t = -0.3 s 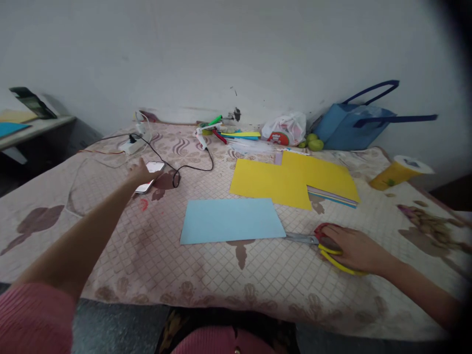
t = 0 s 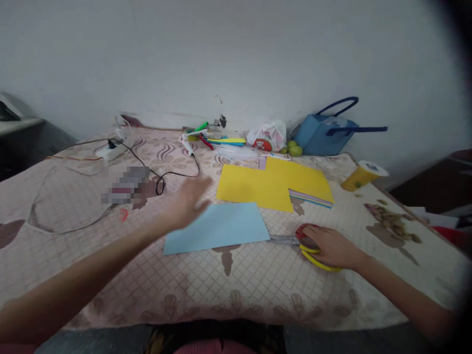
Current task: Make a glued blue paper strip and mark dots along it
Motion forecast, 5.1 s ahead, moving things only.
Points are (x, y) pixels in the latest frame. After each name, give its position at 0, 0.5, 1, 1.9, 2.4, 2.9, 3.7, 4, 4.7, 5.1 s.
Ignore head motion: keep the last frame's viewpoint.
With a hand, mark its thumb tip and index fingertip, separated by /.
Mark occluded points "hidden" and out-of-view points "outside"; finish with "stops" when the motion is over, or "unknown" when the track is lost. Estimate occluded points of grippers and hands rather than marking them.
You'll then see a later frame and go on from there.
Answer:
red and yellow scissors: (301, 243) (302, 243) (301, 240) (300, 241) (300, 239) (297, 239) (297, 240) (293, 240) (291, 241) (288, 242)
left hand: (207, 200)/(211, 181) (259, 244)/(274, 230) (258, 247)/(276, 235) (253, 237)/(268, 228) stops
right hand: (307, 250)/(304, 240) (308, 251)/(303, 239) (309, 248)/(302, 237) (308, 249)/(304, 238) (310, 247)/(306, 237) (303, 246)/(299, 236) (304, 247)/(300, 236) (299, 248)/(296, 236) stops

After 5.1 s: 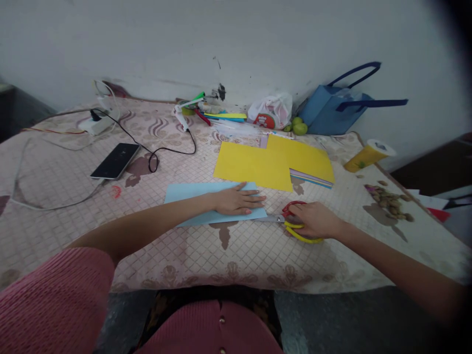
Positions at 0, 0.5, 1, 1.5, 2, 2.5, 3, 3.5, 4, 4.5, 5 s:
red and yellow scissors: (285, 220) (283, 221) (282, 221) (278, 222) (276, 222) (274, 222) (270, 222) (267, 223) stops
right hand: (293, 227)/(291, 217) (291, 229)/(288, 217) (291, 227)/(290, 219) (283, 229)/(284, 218) (283, 231)/(283, 219) (283, 229)/(282, 220) (279, 230)/(277, 219) (276, 231)/(274, 219) stops

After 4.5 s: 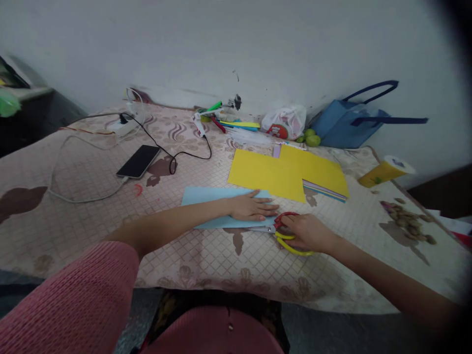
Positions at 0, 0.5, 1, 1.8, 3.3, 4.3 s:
red and yellow scissors: (276, 231) (278, 230) (282, 230) (278, 230) (271, 229) (264, 230)
left hand: (265, 220)/(279, 215) (268, 221)/(281, 215) (245, 209)/(260, 201) (243, 211)/(257, 206) (242, 211)/(257, 206) unknown
right hand: (287, 240)/(282, 227) (289, 240)/(285, 226) (291, 240)/(288, 226) (288, 241)/(284, 227) (283, 238)/(280, 227) (272, 238)/(270, 226)

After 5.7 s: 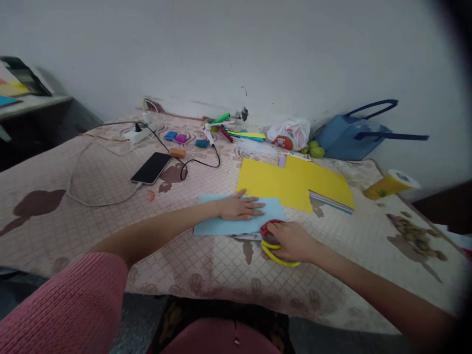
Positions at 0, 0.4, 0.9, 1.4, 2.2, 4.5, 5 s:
red and yellow scissors: (263, 240) (262, 241) (268, 243) (270, 245) (292, 222) hidden hidden
bunch of small colorful clay packets: (183, 143) (183, 143) (183, 143) (183, 143) (183, 143) (232, 140) (233, 139)
left hand: (252, 220)/(266, 216) (252, 220)/(265, 216) (253, 220)/(266, 213) (240, 224)/(251, 206) (217, 167)/(222, 164) (229, 148)/(230, 143) (230, 153)/(233, 132)
right hand: (271, 249)/(271, 236) (272, 249)/(270, 236) (279, 253)/(275, 240) (279, 255)/(279, 242) (290, 228)/(293, 217) unknown

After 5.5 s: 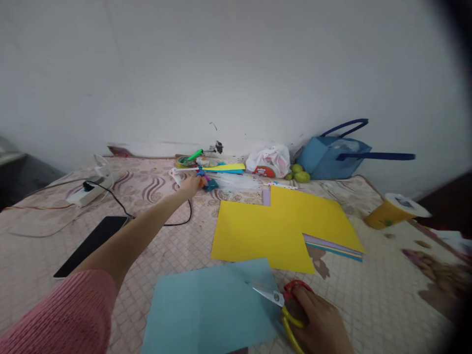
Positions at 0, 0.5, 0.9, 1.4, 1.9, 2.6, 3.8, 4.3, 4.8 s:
red and yellow scissors: (285, 302) (303, 286) (331, 242) (336, 250) (341, 258) stops
light blue paper sheet: (212, 310) (212, 310) (216, 314) (218, 314) (218, 312) (216, 303) (247, 250) (249, 243) (251, 238)
light blue paper strip: hidden hidden hidden hidden hidden hidden hidden (241, 262) (238, 295)
right hand: (293, 312)/(289, 297) (300, 292)/(306, 276) (334, 251)/(340, 240) (340, 253)/(346, 246) (270, 279)/(267, 270) (249, 273)/(250, 267) (270, 228)/(270, 232) (270, 228)/(270, 231) (279, 233)/(272, 222)

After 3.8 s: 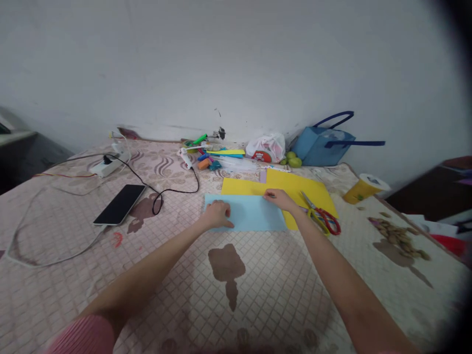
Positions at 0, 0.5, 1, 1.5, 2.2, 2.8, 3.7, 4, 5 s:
light blue paper sheet: (246, 212) (248, 207) (250, 201) (255, 203) stops
light blue paper strip: hidden (240, 221) (239, 235) (237, 247) (236, 240) (226, 241) (232, 245) (228, 245) (225, 244)
left hand: (233, 228)/(229, 215) (235, 224)/(234, 213) (221, 245)/(222, 248) (223, 257)/(228, 251) (234, 249)/(234, 252) (227, 241)/(228, 243) (210, 246)/(211, 247) (190, 240)/(190, 242) (235, 281)/(249, 272)
right hand: (265, 197)/(265, 200) (264, 197)/(265, 200) (272, 195)/(267, 189) (263, 243)/(260, 229) (254, 241)/(252, 236) (263, 247)/(261, 248) (269, 263)/(267, 264) (271, 261)/(271, 266) (268, 258)/(271, 262)

